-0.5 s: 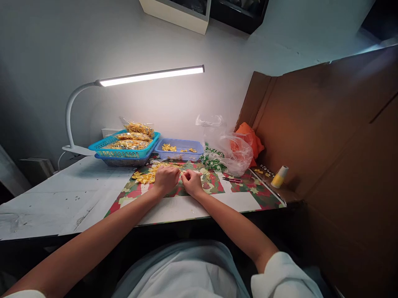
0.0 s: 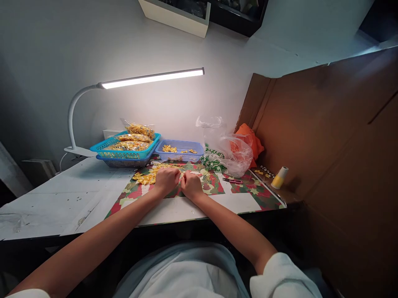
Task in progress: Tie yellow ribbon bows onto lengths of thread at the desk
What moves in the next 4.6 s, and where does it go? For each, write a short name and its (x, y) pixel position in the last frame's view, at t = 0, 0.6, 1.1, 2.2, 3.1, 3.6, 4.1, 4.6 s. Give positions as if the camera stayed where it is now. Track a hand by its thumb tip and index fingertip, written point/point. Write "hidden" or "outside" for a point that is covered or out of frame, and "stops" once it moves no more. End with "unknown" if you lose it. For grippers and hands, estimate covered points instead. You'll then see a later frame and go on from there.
length of yellow thread: (181, 175) (177, 170) (178, 169) (177, 168) (164, 150) (155, 115) (163, 103) (182, 115)
long thin needle: hidden hidden hidden hidden hidden (79, 68) (115, 31) hidden
left hand: (179, 173)/(176, 179) (168, 166)/(168, 169) (167, 162)/(167, 165) (160, 158)/(161, 160) (152, 136)/(153, 139) (93, 39)/(88, 38) outside outside
right hand: (183, 179)/(184, 180) (183, 178)/(185, 182) (189, 175)/(190, 177) (199, 177)/(195, 179) (179, 156)/(178, 161) (180, 149)/(181, 155) (175, 160)/(175, 164) (186, 160)/(184, 165)

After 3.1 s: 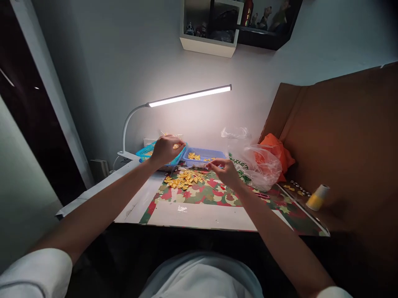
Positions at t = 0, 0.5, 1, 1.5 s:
length of yellow thread: (194, 157) (190, 128) (197, 117) (212, 127)
long thin needle: hidden (141, 94) (167, 66) hidden
left hand: (185, 144)/(185, 147) (153, 74)/(149, 73) (182, 36)/(177, 33) (229, 28)/(222, 31)

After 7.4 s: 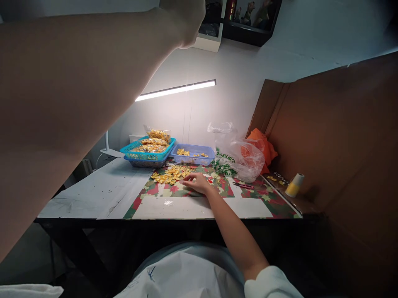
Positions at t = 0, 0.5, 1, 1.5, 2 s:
length of yellow thread: (190, 120) (190, 120) (189, 123) (192, 109) (194, 98)
right hand: (181, 183)/(184, 184) (180, 186)/(181, 187) (180, 188)/(181, 186) (206, 96)/(208, 93) (189, 50)/(194, 63)

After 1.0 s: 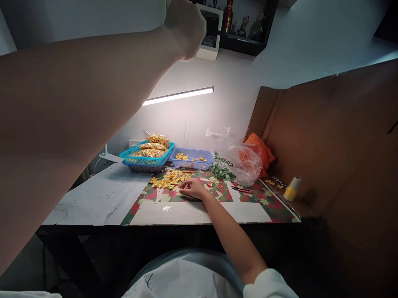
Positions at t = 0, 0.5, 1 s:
length of yellow thread: (188, 128) (191, 115) (193, 105)
left hand: (208, 43)/(200, 47) (195, 54)/(191, 57) (200, 57)/(197, 62)
right hand: (178, 193)/(180, 191) (205, 104)/(206, 100) (188, 61)/(193, 73)

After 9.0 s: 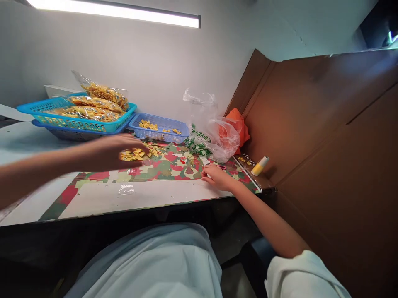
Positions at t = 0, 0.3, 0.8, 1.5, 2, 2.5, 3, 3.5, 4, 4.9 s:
length of yellow thread: (193, 171) (201, 175) (200, 175) (198, 174) stops
left hand: (151, 166)/(152, 156) (203, 183)/(199, 182) (201, 180)/(194, 185) (200, 175)/(191, 181) (199, 171)/(195, 175) (199, 170)/(196, 172) (200, 178)/(195, 180) (200, 175)/(194, 177) (200, 174)/(195, 176) (199, 175)/(189, 170)
right hand: (202, 179)/(204, 181) (203, 177)/(206, 178) (205, 170)/(204, 168) (198, 173)/(199, 177) (196, 176)/(195, 179) (195, 177)/(195, 180) (197, 173)/(197, 176) (194, 176)/(196, 175) (194, 176)/(198, 177) (194, 176)/(197, 178)

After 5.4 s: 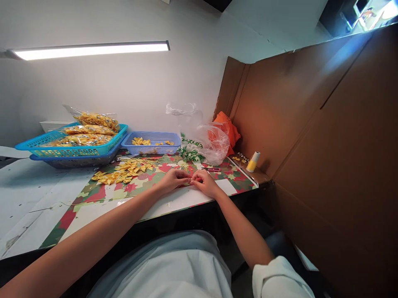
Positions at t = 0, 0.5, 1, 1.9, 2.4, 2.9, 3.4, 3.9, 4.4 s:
right hand: (190, 182)/(192, 184) (191, 181)/(193, 182) (191, 180)/(194, 181) (189, 184)/(192, 181) (190, 181)/(192, 183) (193, 179)/(193, 181) (198, 176)/(198, 181) (203, 174)/(199, 176) (186, 180)/(190, 174)

